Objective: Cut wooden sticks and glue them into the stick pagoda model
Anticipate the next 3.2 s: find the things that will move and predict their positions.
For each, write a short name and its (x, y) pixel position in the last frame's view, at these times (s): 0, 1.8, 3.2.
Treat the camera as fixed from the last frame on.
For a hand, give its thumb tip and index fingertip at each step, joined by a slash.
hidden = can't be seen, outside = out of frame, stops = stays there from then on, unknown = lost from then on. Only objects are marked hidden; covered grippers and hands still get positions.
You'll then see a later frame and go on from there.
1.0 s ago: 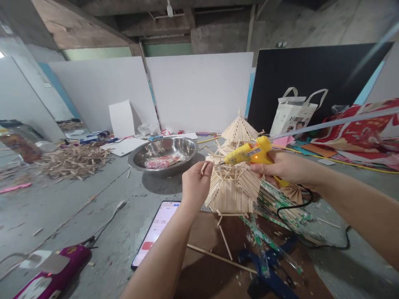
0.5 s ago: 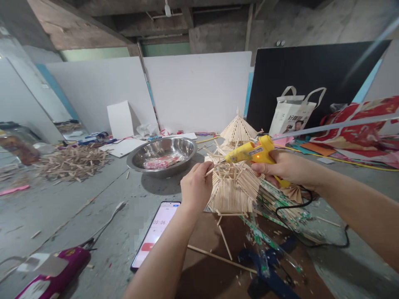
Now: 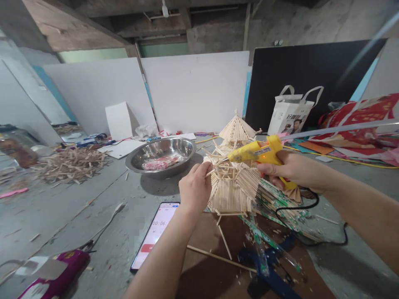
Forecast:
yellow hot glue gun: (264, 154) (313, 191) (313, 191)
right hand: (254, 168)/(259, 174) (304, 189)/(307, 199) (302, 190)/(306, 197)

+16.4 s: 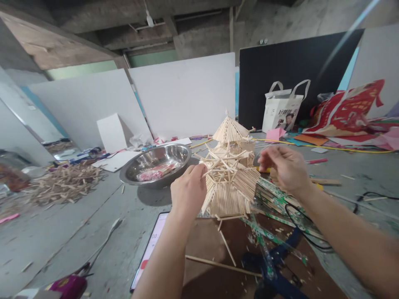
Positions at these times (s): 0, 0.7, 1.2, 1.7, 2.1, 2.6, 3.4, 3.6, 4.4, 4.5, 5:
right hand: (268, 149)/(262, 157) (236, 158)/(235, 163) (241, 150)/(248, 155) (240, 162)/(238, 159) (232, 165)/(231, 165) (250, 153)/(249, 155) (232, 165)/(231, 163) (237, 163)/(231, 155) (229, 156)/(234, 158) (231, 153)/(239, 158) unknown

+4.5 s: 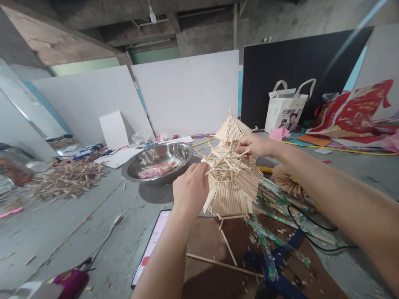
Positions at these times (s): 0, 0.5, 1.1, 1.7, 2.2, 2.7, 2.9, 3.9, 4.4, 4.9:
short wooden stick: (209, 171) (209, 171) (209, 171) (209, 171) (224, 191) (244, 216) (255, 230) (227, 231) (242, 241) (245, 245)
thin wooden stick: (229, 247) (229, 247) (229, 247) (229, 247) (229, 247) (229, 247) (232, 242) (246, 224) (244, 230) (242, 242)
left hand: (204, 173)/(208, 171) (204, 173)/(208, 172) (205, 173)/(208, 171) (206, 172)/(209, 170) (190, 171)/(193, 161) (266, 211)/(268, 208) (258, 239)/(264, 240) (232, 242)/(233, 243) (244, 246)/(242, 257) (248, 248)/(244, 255)

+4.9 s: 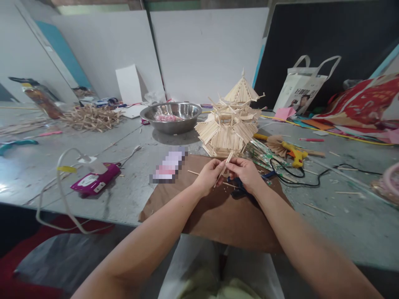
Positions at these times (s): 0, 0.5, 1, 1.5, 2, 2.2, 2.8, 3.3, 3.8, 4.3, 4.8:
short wooden stick: (226, 164) (227, 163) (234, 158) (234, 157) (234, 158) (234, 158) (233, 158) (232, 157) (223, 167) hidden hidden
thin wooden stick: (224, 169) (225, 166) (232, 161) (232, 161) (232, 160) (232, 160) (232, 160) (233, 159) (221, 149) (225, 150) (231, 157)
blue-handled cutters: (244, 189) (244, 189) (244, 189) (244, 189) (244, 189) (244, 189) (244, 189) (244, 189) (244, 189) (244, 189) (255, 187)
left hand: (227, 161)/(223, 168) (227, 161)/(225, 171) (226, 169)/(229, 173) (226, 169)/(229, 169) (225, 169)/(227, 167) (225, 169)/(226, 170) (226, 169)/(226, 170) (223, 168)/(223, 172) (217, 160)/(218, 165) (219, 160)/(220, 166) (222, 167)/(224, 172)
right hand: (226, 164)/(222, 163) (225, 165)/(224, 166) (234, 157)/(235, 160) (234, 157)/(235, 159) (234, 157)/(235, 159) (233, 157)/(235, 159) (234, 156)/(236, 159) (234, 157)/(234, 159) (226, 168)/(223, 163) (261, 209)/(251, 171) (264, 199)/(250, 166)

